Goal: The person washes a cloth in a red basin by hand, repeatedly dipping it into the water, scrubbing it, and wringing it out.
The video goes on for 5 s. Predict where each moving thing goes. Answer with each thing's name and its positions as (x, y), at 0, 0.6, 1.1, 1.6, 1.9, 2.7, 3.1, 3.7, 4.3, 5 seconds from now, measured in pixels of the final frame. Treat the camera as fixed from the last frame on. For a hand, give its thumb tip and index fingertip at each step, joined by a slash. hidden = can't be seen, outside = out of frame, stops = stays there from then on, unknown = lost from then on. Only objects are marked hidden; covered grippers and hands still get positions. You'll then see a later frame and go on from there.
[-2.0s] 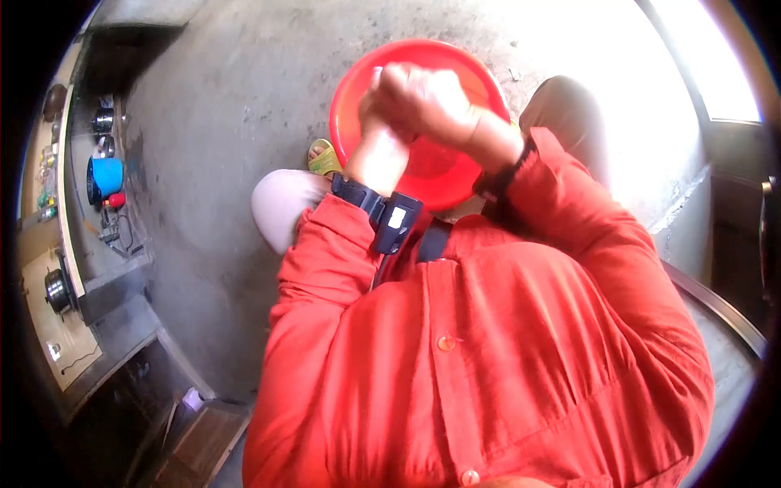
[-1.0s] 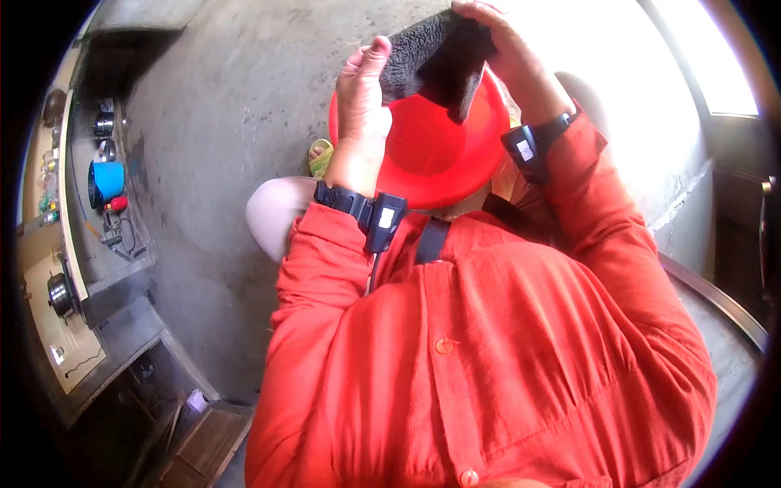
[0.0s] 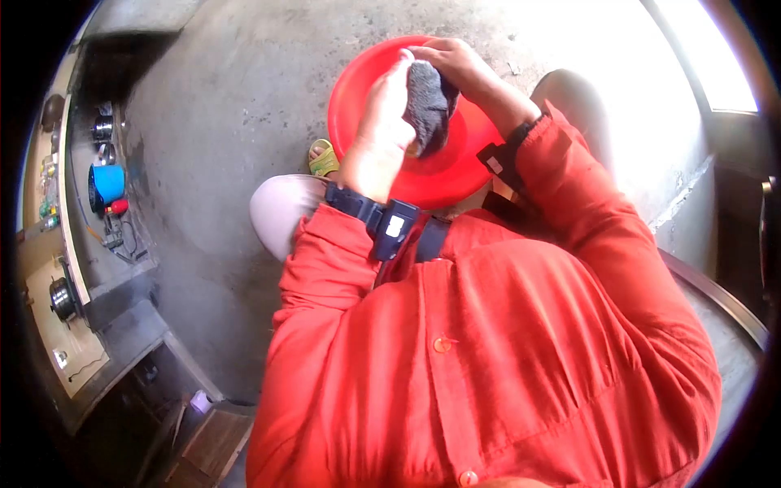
grey and yellow cloth: (428, 102) (434, 63) (401, 98) (410, 72) (426, 101) (418, 91) (429, 123) (423, 109) (428, 68) (403, 80)
left hand: (397, 55)/(426, 64) (394, 49)/(415, 46) (354, 57)/(387, 61) (409, 86)/(415, 82) (386, 55)/(414, 57) (338, 53)/(385, 48) (384, 72)/(407, 68) (375, 52)/(405, 60) (387, 54)/(393, 50) (392, 55)/(401, 49)
right hand: (412, 49)/(415, 58) (436, 8)/(420, 9) (390, 71)/(388, 63) (385, 95)/(394, 91) (411, 44)/(407, 46) (433, 31)/(426, 33) (387, 74)/(398, 72) (418, 51)/(415, 63) (434, 23)/(422, 31) (427, 42)/(414, 37)

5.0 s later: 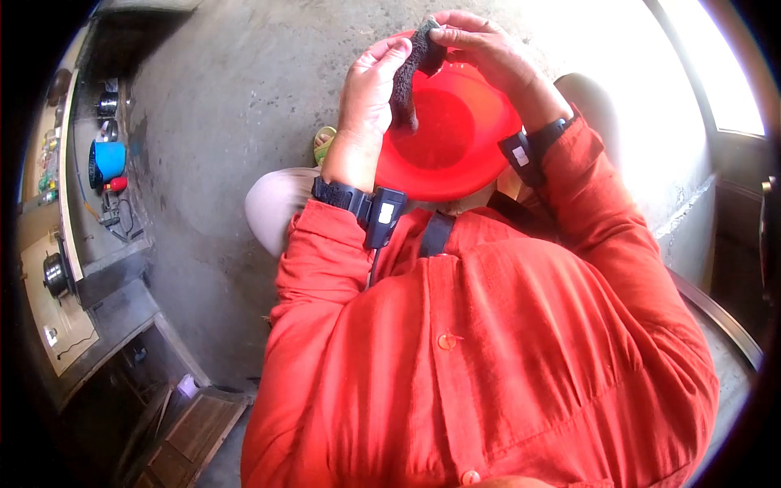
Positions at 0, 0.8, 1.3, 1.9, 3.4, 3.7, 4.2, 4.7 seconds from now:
grey and yellow cloth: (412, 67) (420, 74) (455, 74) (437, 75) (412, 147) (420, 152) (419, 148) (411, 82)
red plastic basin: (431, 116) (431, 116) (431, 116) (431, 116) (347, 100) (337, 85) (338, 131) (401, 112)
left hand: (403, 41)/(413, 36) (414, 46)/(423, 47) (427, 99)/(426, 92) (397, 73)/(402, 71) (302, 35)/(315, 34) (308, 39)/(321, 39) (320, 39)/(334, 39) (372, 50)/(412, 59)
right hand: (439, 31)/(426, 25) (451, 35)/(440, 37) outside/(470, 1) (465, 16)/(455, 12) (430, 157)/(428, 156) (436, 171)/(435, 171) (431, 146)/(430, 149) (429, 55)/(400, 38)

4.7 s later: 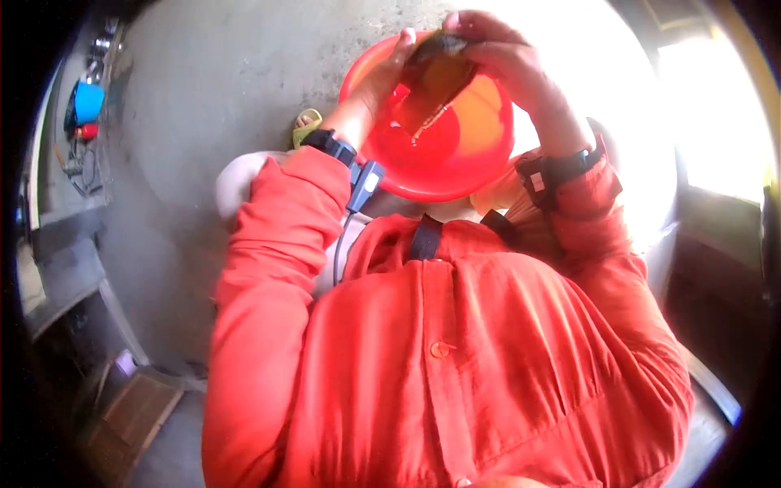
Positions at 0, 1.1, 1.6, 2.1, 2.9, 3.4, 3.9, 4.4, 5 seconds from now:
grey and yellow cloth: (436, 73) (410, 86) (435, 62) (396, 60) (415, 86) (424, 56) (406, 76) (415, 66) (410, 39)
left hand: (403, 33)/(434, 54) (389, 40)/(409, 51) (387, 31)/(395, 45) (382, 54)/(405, 54) (399, 25)/(419, 38) (392, 48)/(405, 64) (388, 44)/(412, 45) (383, 37)/(409, 38) (374, 35)/(407, 37)
right hand: (470, 50)/(446, 27) (435, 58)/(438, 58) (459, 28)/(432, 37) (402, 65)/(420, 57) (430, 78)/(421, 68) (454, 20)/(445, 13) (404, 38)/(418, 40) (421, 34)/(426, 46) (370, 58)/(378, 46)

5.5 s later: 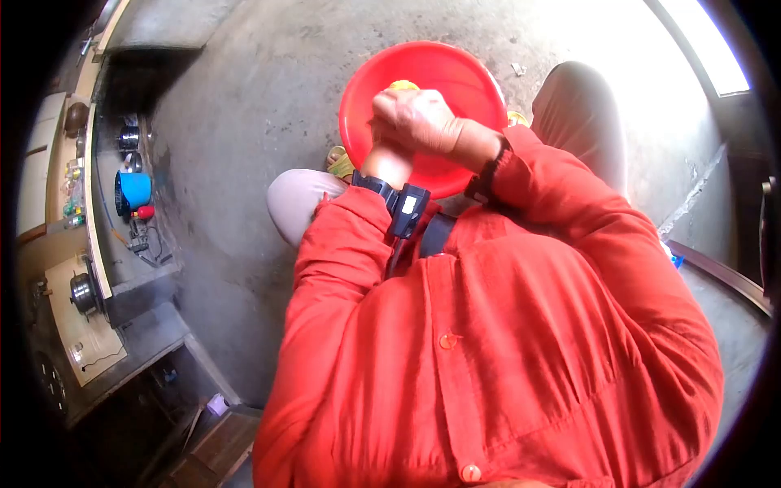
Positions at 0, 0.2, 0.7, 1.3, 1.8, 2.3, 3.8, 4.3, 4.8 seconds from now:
grey and yellow cloth: (404, 89) (422, 108) (385, 112) (411, 115) (413, 103) (415, 99) (406, 107) (407, 101) (425, 136)
left hand: (385, 94)/(412, 88) (384, 84)/(411, 82) (383, 93)/(394, 89) (375, 90)/(398, 90) (384, 83)/(388, 73) (397, 84)/(397, 68) (376, 74)/(381, 71) (352, 83)/(362, 81) (395, 95)/(409, 90)
right hand: (382, 118)/(395, 112) (420, 73)/(427, 78) (384, 121)/(389, 106) (411, 88)/(420, 91) (407, 101)/(413, 87) (423, 64)/(411, 82) (427, 93)/(427, 71) (423, 78)/(420, 71) (380, 101)/(395, 95)

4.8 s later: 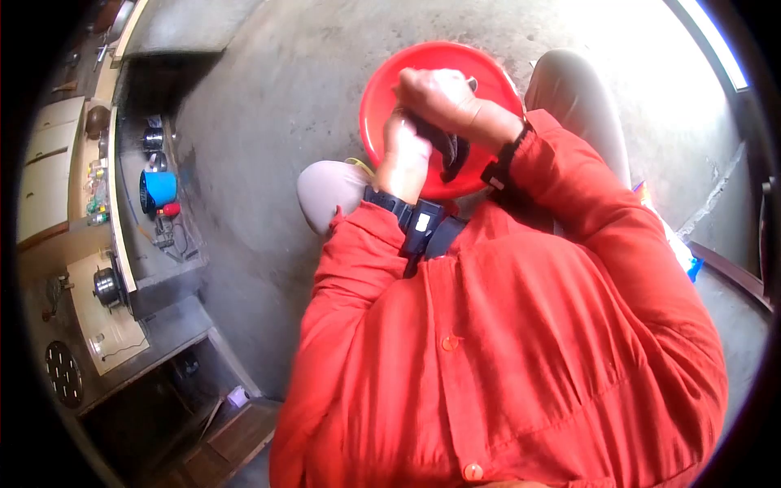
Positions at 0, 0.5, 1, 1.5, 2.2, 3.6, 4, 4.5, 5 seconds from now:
grey and yellow cloth: (439, 137) (448, 151) (451, 109) (445, 124) (409, 112) (433, 131) (448, 132) (423, 107) (463, 105)
left hand: (409, 97)/(423, 91) (401, 101)/(419, 100) (404, 97)/(422, 98) (422, 85)/(433, 94) (373, 82)/(395, 81) (399, 97)/(417, 91) (408, 88)/(433, 94) (392, 77)/(403, 71) (368, 97)/(396, 87)
right hand: (393, 103)/(408, 97) (400, 111)/(409, 105) (394, 119)/(405, 113) (421, 77)/(413, 68) (423, 77)/(419, 80) (406, 100)/(414, 98) (412, 68)/(421, 74) (427, 70)/(415, 87) (380, 127)/(391, 112)

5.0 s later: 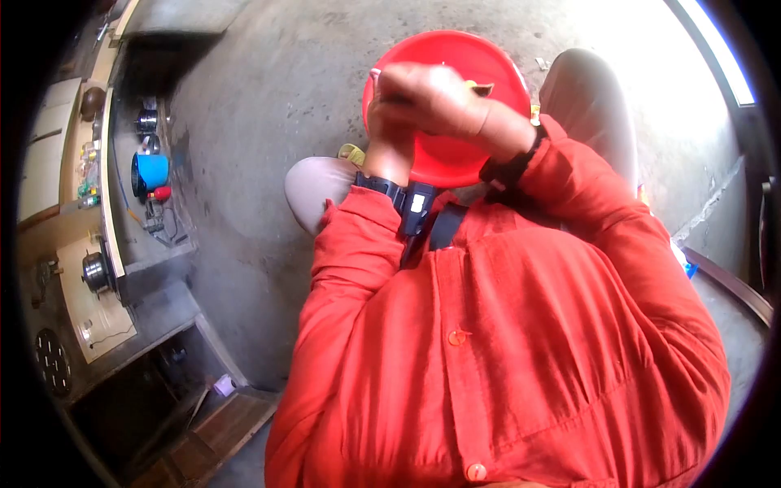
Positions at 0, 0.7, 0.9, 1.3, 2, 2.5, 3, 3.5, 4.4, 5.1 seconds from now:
grey and yellow cloth: (473, 90) (449, 116) (442, 95) (423, 93) (455, 84) (437, 118) (435, 92) (432, 88) (454, 111) (418, 89)
left hand: (374, 77)/(403, 68) (416, 66)/(442, 71) (428, 64)/(439, 66) (378, 65)/(397, 61) (397, 76)/(417, 69) (411, 77)/(432, 74) (417, 68)/(427, 64) (390, 76)/(406, 68) (431, 81)/(445, 81) (374, 58)/(412, 51)
right hand: (387, 105)/(399, 91) (415, 50)/(427, 58) (425, 41)/(424, 48) (438, 56)/(426, 68) (392, 103)/(405, 98) (408, 69)/(420, 72) (442, 49)/(433, 64) (438, 54)/(432, 55) (425, 51)/(433, 53) (438, 63)/(424, 83)

